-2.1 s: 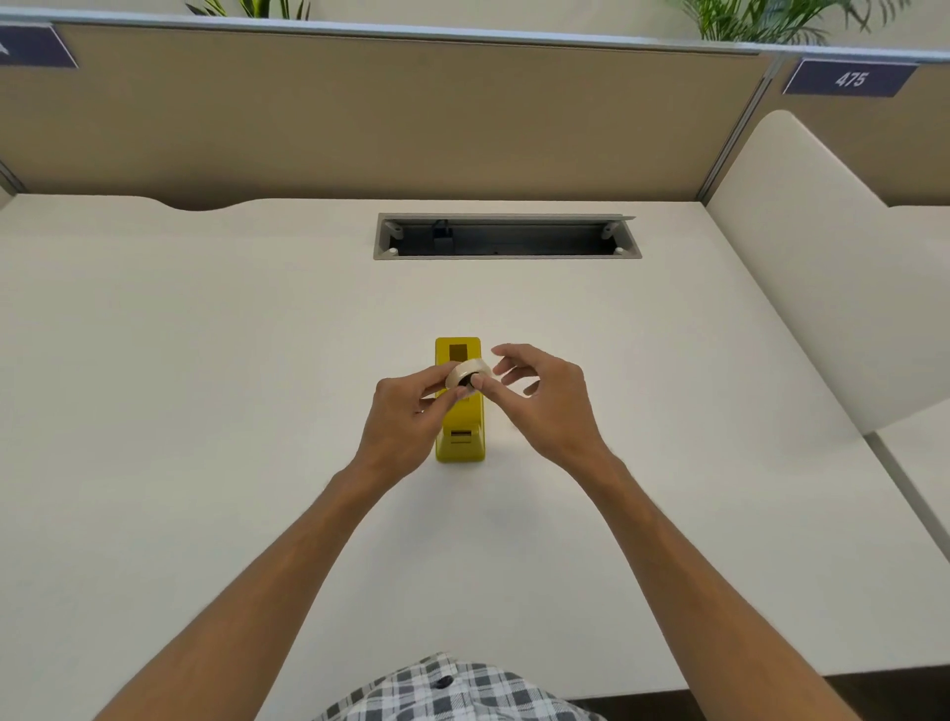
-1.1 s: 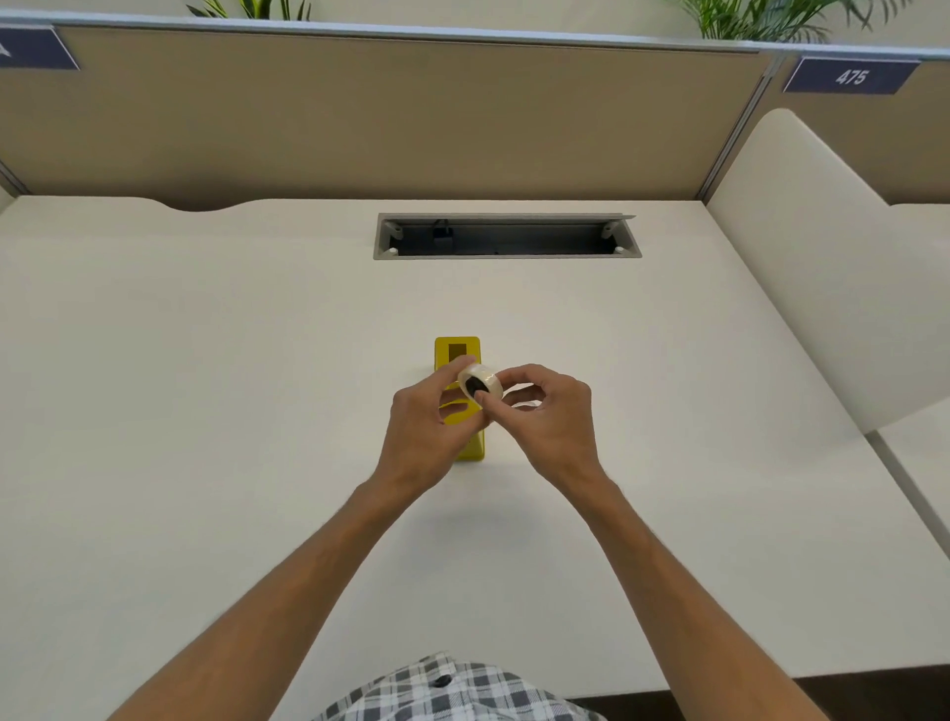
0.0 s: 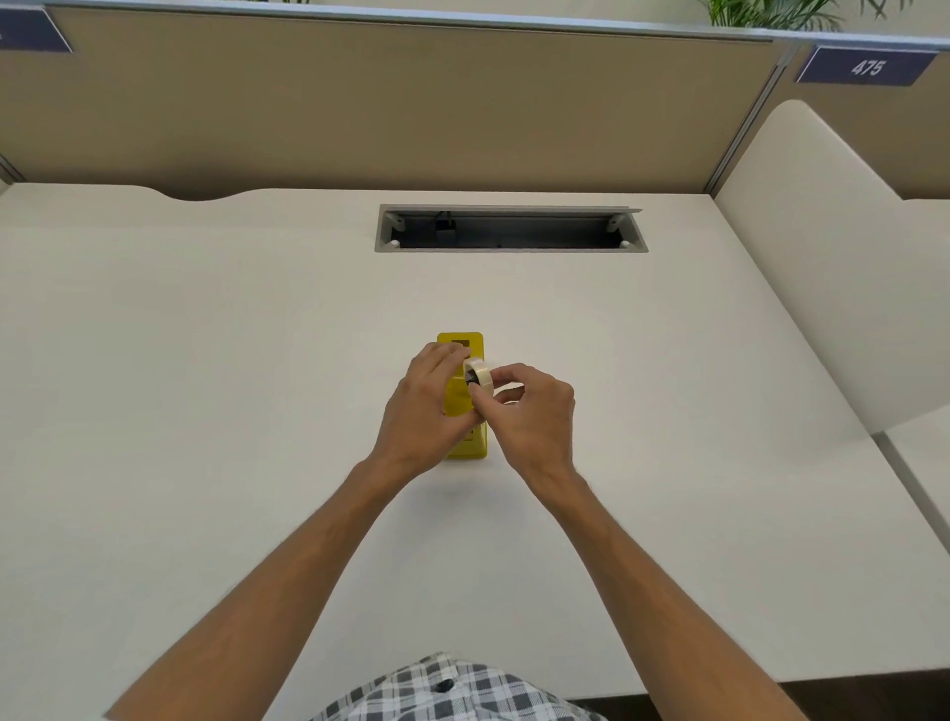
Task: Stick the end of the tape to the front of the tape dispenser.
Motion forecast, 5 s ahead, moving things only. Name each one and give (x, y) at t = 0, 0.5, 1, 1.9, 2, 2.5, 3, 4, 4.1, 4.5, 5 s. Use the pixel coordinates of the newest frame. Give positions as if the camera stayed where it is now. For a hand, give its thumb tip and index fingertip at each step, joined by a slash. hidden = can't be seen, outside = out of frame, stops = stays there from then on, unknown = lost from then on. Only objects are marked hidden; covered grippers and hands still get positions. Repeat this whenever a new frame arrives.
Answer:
clear tape roll with black hub: (478, 375) (466, 354) (464, 356) (463, 355) (462, 354) (461, 361) stops
left hand: (483, 404)/(466, 347) (461, 396)/(439, 352) (460, 377)/(465, 338) (452, 377)/(461, 340) (451, 377)/(461, 340) (454, 383)/(459, 350) (460, 391)/(459, 341) (464, 387)/(460, 349) (466, 386)/(462, 349) (463, 388)/(461, 353) (469, 380)/(462, 348)
right hand: (474, 382)/(480, 379) (461, 360)/(471, 365) (459, 360)/(470, 369) (457, 359)/(469, 373) (457, 359)/(470, 373) (455, 364)/(465, 355) (461, 370)/(459, 354) (463, 370)/(461, 358) (461, 372)/(459, 358) (466, 373)/(464, 366) (467, 362)/(463, 360)

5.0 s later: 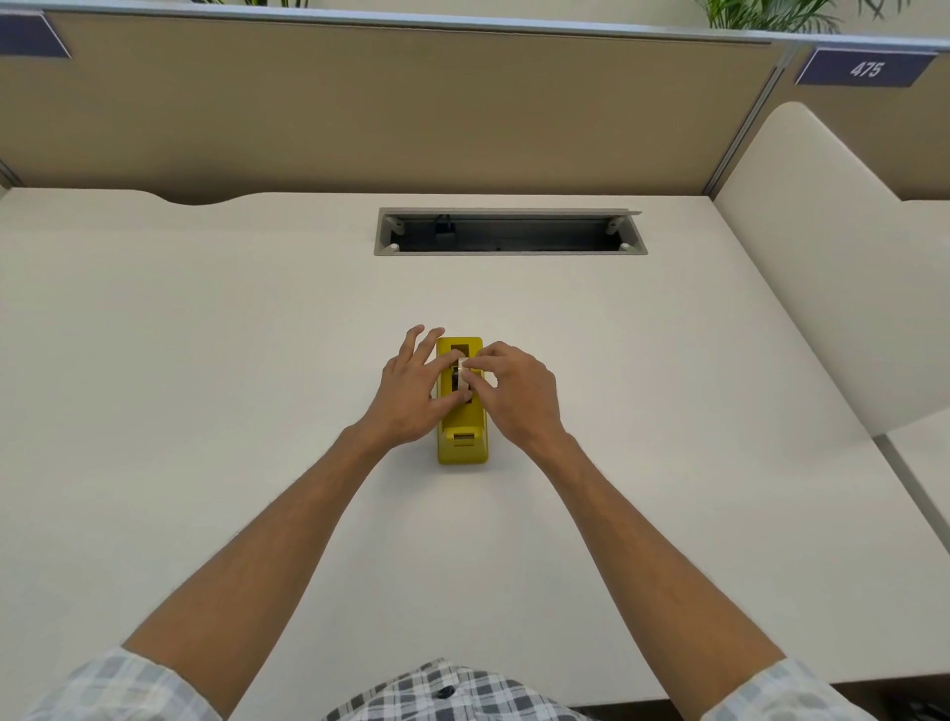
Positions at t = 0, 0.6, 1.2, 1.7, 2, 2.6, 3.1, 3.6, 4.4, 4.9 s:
left hand: (470, 384)/(462, 352) (469, 385)/(461, 353) (465, 378)/(463, 349) (468, 382)/(464, 352) (471, 390)/(459, 343) (442, 389)/(456, 350) (445, 390)/(449, 351) (447, 393)/(446, 365) (450, 410)/(460, 395) (466, 412)/(464, 420)
right hand: (468, 367)/(463, 365) (468, 368)/(464, 373) (465, 366)/(462, 365) (472, 357)/(473, 361) (474, 366)/(470, 370) (470, 395)/(472, 394) (470, 405)/(470, 404) (472, 425)/(472, 426) (478, 448)/(478, 448) (473, 450)/(473, 452)

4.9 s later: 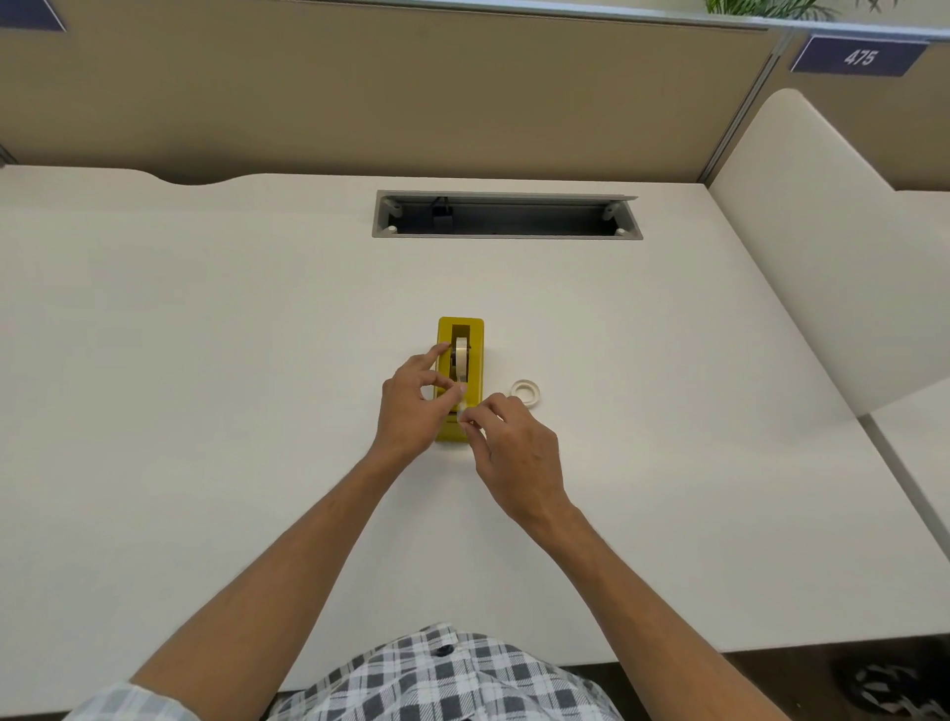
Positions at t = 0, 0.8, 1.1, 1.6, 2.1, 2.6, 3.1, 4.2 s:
left hand: (464, 386)/(461, 394) (462, 422)/(460, 405) (464, 418)/(463, 400) (461, 419)/(463, 399) (457, 420)/(463, 402) (457, 419)/(462, 400) (460, 414)/(463, 403) (463, 423)/(458, 403)
right hand: (470, 422)/(470, 423) (469, 418)/(469, 419) (469, 428)/(469, 423) (465, 430)/(468, 419) (473, 420)/(475, 416) (473, 428)/(472, 419) (469, 425)/(474, 422) (469, 416)/(479, 403)

